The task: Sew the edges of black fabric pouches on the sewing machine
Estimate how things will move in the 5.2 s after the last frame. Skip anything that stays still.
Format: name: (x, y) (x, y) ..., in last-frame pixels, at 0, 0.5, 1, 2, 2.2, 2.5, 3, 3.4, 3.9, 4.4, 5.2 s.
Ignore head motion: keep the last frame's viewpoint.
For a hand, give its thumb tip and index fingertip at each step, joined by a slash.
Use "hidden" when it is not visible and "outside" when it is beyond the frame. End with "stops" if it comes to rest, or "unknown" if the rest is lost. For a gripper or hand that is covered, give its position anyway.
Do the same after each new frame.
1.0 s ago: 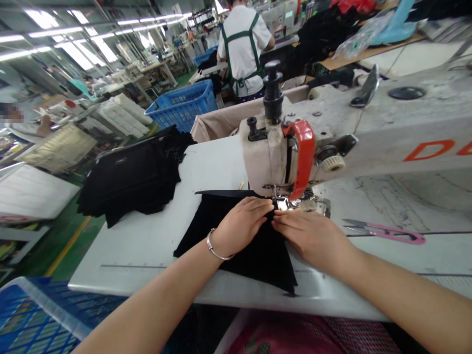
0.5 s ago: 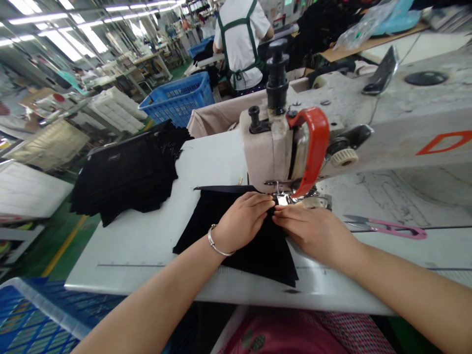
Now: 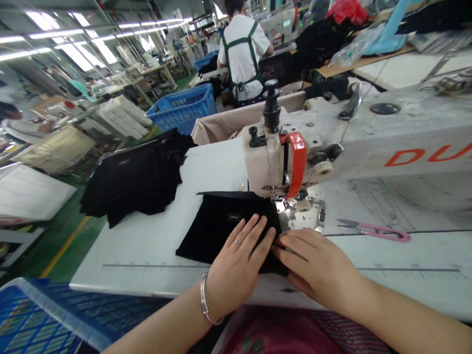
left hand: (261, 264)/(271, 229) (274, 290)/(279, 262) (266, 271)/(281, 255) (252, 254)/(265, 250) (265, 263)/(279, 263) (260, 251)/(272, 241) (261, 247)/(273, 241) (252, 240)/(261, 230) (263, 253)/(284, 227) (254, 245)/(265, 238) (259, 243)/(274, 232)
right hand: (290, 264)/(272, 251) (322, 230)/(299, 223) (302, 272)/(295, 266) (299, 287)/(289, 287) (299, 287)/(286, 285) (300, 279)/(283, 268) (294, 254)/(281, 242) (287, 251)/(269, 234) (285, 259)/(278, 253) (280, 250)/(271, 224) (297, 266)/(284, 261)

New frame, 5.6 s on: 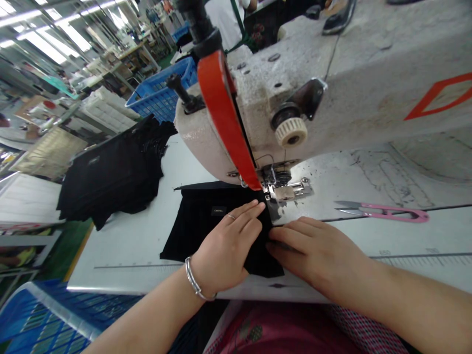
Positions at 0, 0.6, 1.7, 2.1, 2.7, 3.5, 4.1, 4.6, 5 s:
black fabric pouch with small label: (220, 224) (218, 223) (215, 211) (218, 211) (216, 212) (213, 181) (211, 167) (195, 220) (235, 288)
left hand: (247, 247)/(266, 228) (254, 260)/(275, 217) (253, 248)/(263, 240) (261, 256)/(272, 251) (263, 263)/(274, 256) (255, 210)/(264, 207) (251, 189)/(260, 187) (237, 205)/(255, 192) (248, 219)/(266, 199)
right hand: (280, 254)/(266, 249) (277, 266)/(271, 261) (287, 267)/(276, 260) (291, 268)/(276, 266) (291, 268)/(276, 266) (277, 228)/(267, 213) (275, 210)/(268, 200) (288, 201)/(283, 196) (286, 221)/(266, 217)

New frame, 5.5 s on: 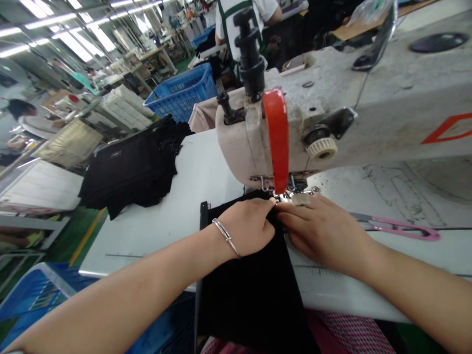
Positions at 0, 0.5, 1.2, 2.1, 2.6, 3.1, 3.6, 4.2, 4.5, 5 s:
black fabric pouch with small label: (249, 277) (244, 260) (246, 260) (248, 256) (250, 256) (248, 258) (249, 256) (244, 259) stops
left hand: (268, 218)/(277, 211) (283, 343)/(291, 275) (283, 343)/(300, 337) (180, 319)/(186, 306) (209, 304)/(212, 298) (209, 299)/(212, 297) (209, 295)/(210, 296) outside/(305, 340) outside/(302, 343) outside/(301, 351)
right hand: (288, 229)/(278, 219) (303, 310)/(291, 304) (301, 347)/outside outside/(291, 336) (277, 333)/(274, 334) (310, 338)/(291, 327) (291, 336)/(295, 348) (298, 349)/outside outside (309, 353)/(295, 353)

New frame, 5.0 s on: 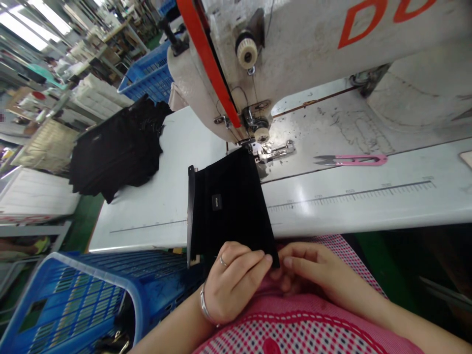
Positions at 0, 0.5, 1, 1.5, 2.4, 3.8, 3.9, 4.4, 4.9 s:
black fabric pouch with small label: (230, 208) (230, 208) (228, 209) (225, 184) (217, 146) (224, 214) (241, 219) (226, 211) (219, 199)
left hand: (262, 271)/(275, 260) (264, 268)/(273, 260) (265, 259)/(272, 255) (259, 232)/(265, 227) (248, 177)/(256, 174) (244, 177)/(252, 166) (245, 179)/(255, 165) (239, 173)/(252, 161) (268, 234)/(268, 203)
right hand: (281, 260)/(274, 267) (274, 259)/(276, 277) (291, 258)/(270, 255) (276, 228)/(264, 226) (265, 186)/(255, 175) (274, 159)/(271, 157) (273, 156)/(272, 154) (268, 178)/(256, 177) (288, 209)/(298, 221)

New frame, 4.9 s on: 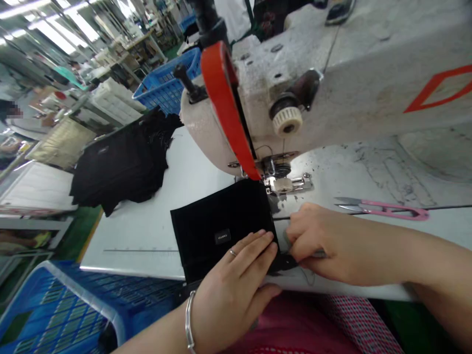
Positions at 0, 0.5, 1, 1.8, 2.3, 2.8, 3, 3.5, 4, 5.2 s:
black fabric pouch with small label: (225, 236) (223, 232) (220, 196) (218, 173) (219, 173) (220, 178) (220, 175) (219, 172) (221, 172) (82, 352)
left hand: (281, 293)/(281, 250) (277, 277)/(280, 248) (262, 230)/(269, 212) (254, 204)/(260, 196) (255, 201)/(260, 200) (262, 200)/(265, 199) (262, 194)/(263, 193) (260, 188)/(261, 189) (262, 192)/(263, 192) (125, 310)/(131, 304)
right hand: (305, 260)/(317, 279) (292, 233)/(270, 233) (288, 218)/(265, 210) (287, 192)/(289, 190) (284, 195)/(295, 200) (279, 206)/(271, 202) (279, 201)/(271, 196) (281, 198)/(270, 191) (277, 201)/(269, 196) unknown

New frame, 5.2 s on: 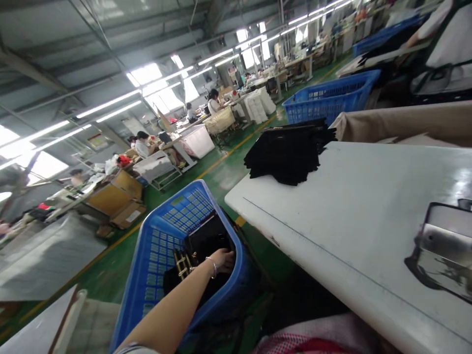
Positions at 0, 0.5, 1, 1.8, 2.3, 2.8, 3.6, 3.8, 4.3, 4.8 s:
black fabric pouch with small label: (284, 150) (280, 151) (286, 137) (377, 277) (467, 346) (450, 342) (379, 247) (385, 254) (393, 254) (391, 253)
left hand: (232, 241)/(231, 240) (287, 164)/(290, 160) (290, 121)/(290, 123) (412, 273)/(406, 269) (455, 303)/(443, 289) (469, 294)/(435, 279) (463, 237)/(455, 232) (466, 264)/outside outside outside

